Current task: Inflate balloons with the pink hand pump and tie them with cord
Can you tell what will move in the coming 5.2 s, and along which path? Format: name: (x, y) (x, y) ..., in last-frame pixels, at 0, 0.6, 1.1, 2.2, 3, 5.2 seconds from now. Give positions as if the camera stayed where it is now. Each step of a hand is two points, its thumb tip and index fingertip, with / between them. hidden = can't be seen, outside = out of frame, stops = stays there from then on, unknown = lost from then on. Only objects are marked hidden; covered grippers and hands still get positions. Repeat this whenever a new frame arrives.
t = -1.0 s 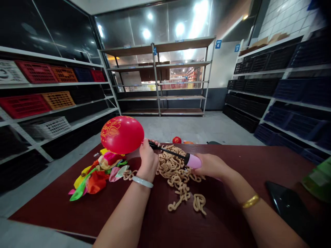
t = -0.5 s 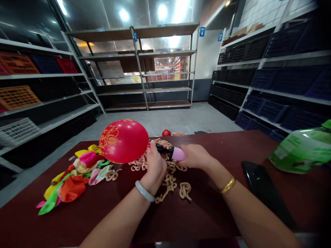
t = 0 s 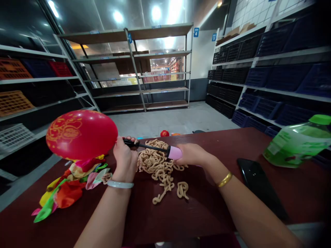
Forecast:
red balloon with gold print: (82, 135) (111, 138) (100, 127) (112, 121) (121, 115) (170, 112)
pink hand pump: (175, 153) (172, 156) (172, 156) (199, 167) stops
left hand: (123, 134)/(125, 138) (144, 138)/(148, 143) (137, 138)/(138, 141) (137, 138)/(137, 143) (139, 136)/(139, 138) (155, 143)/(150, 149)
right hand: (176, 163)/(178, 155) (171, 166)/(172, 158) (168, 167)/(172, 155) (163, 151)/(165, 152) (159, 148)/(162, 149) (154, 142)/(149, 146)

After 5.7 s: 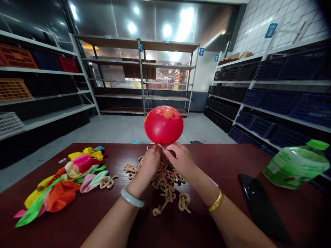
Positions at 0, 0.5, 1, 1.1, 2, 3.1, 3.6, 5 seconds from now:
beige cord piece: (161, 148) (167, 152) (168, 152) (168, 152) (167, 152) (169, 150) (167, 151) (170, 153)
right hand: (166, 151)/(165, 153) (169, 151)/(168, 151) (170, 151)/(169, 152) (172, 151)/(171, 151) (169, 150)/(169, 151) (169, 147)/(169, 148) (168, 148)/(167, 150) (170, 150)/(171, 148)

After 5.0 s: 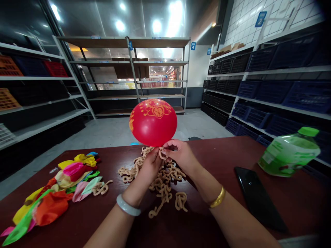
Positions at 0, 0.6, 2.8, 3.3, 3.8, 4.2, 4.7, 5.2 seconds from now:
red balloon with gold print: (153, 123) (153, 120) (150, 117) (134, 148) hidden hidden hidden hidden
pale mint green balloon: (92, 185) (92, 185) (92, 185) (89, 189) (103, 159) (140, 142) (164, 137) (161, 149)
beige cord piece: (162, 154) (162, 150) (152, 124) hidden hidden hidden hidden hidden
beige cord piece: hidden hidden hidden hidden (90, 167) (137, 154) (150, 146) (152, 152)
left hand: (166, 151)/(168, 153) (164, 149)/(165, 152) (153, 148)/(154, 151) unknown
right hand: (161, 151)/(163, 148) (164, 148)/(168, 147) (150, 122)/(153, 125) (93, 185)/(93, 179) (100, 158)/(106, 159) (139, 138)/(141, 140) (167, 130)/(168, 134) (171, 136)/(171, 135)

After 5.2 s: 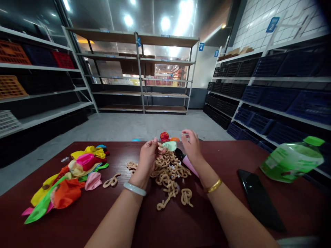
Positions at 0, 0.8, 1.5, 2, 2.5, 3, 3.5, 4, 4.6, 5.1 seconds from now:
pink hand pump: (188, 164) (188, 164) (188, 164) (188, 164) (188, 164) (188, 164) (188, 164) (188, 164) (196, 169) (179, 156)
pale mint green balloon: (170, 146) (172, 156) (175, 156) (178, 157) (172, 157) (144, 143) (169, 154) (171, 148) (149, 145) (140, 141)
beige cord piece: (161, 149) (170, 144) (173, 145) (182, 142) (201, 134) (145, 177) (145, 194) stops
left hand: (159, 138)/(159, 144) (174, 146)/(172, 147) (174, 148)/(174, 151) (176, 149)/(174, 152) (171, 146)/(169, 148) (139, 132)/(138, 135) (171, 147)/(170, 147) (170, 142)/(175, 152) (151, 142)/(153, 140) (140, 139)/(143, 138)
right hand: (181, 135)/(180, 134) (176, 140)/(173, 142) (178, 140)/(176, 143) (195, 130)/(193, 133) (206, 125)/(208, 130) (153, 175)/(150, 181) (169, 146)/(168, 139) (171, 147)/(168, 146) (192, 173)/(196, 166) (176, 163)/(178, 152)

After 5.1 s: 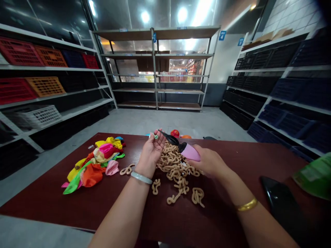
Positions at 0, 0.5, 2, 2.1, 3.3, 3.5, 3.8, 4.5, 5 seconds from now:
pink hand pump: (191, 153) (192, 155) (201, 154) (200, 154) (198, 153) (195, 153) stops
pale mint green balloon: (153, 136) (152, 135) (160, 134) (161, 136) (156, 127) (149, 125) (131, 125) (127, 125) (152, 129)
left hand: (153, 134)/(156, 132) (154, 131)/(158, 132) (169, 133)/(170, 135) (171, 134)/(171, 137) (170, 135)/(170, 138) (165, 132)/(163, 135) (148, 128)/(148, 132) (146, 128)/(146, 131) (170, 136)/(170, 139)
right hand: (187, 160)/(191, 149) (186, 164)/(191, 156) (187, 163)/(187, 153) (185, 164)/(187, 156) (185, 161)/(190, 154) (183, 162)/(187, 153) (187, 166)/(189, 157) (187, 165)/(191, 158) (186, 165)/(188, 157)

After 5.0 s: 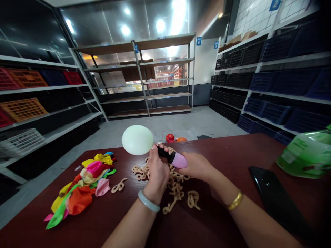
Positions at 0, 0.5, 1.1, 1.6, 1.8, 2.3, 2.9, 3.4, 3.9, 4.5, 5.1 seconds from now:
pink hand pump: (179, 161) (182, 161) (181, 161) (180, 160) (182, 160) (181, 160) (181, 158) (185, 157) (181, 158) stops
pale mint green balloon: (138, 140) (104, 142) (138, 139) (110, 138) (107, 139) (135, 139) (110, 138) (131, 135) (116, 135) (133, 135) (112, 137)
left hand: (157, 144)/(158, 146) (128, 140)/(129, 143) (161, 145)/(161, 149) (135, 140)/(134, 143) (131, 140)/(130, 143) (158, 145)/(157, 148) (139, 140)/(138, 144) (157, 144)/(158, 146) (145, 141)/(144, 144) (159, 144)/(158, 147) (141, 142)/(141, 145)
right hand: (178, 170)/(180, 161) (183, 171)/(184, 162) (181, 169)/(184, 160) (181, 170)/(184, 161) (183, 170)/(186, 161) (182, 169)/(184, 161) (180, 168)/(184, 159) (183, 166)/(187, 156) (181, 167)/(183, 157) stops

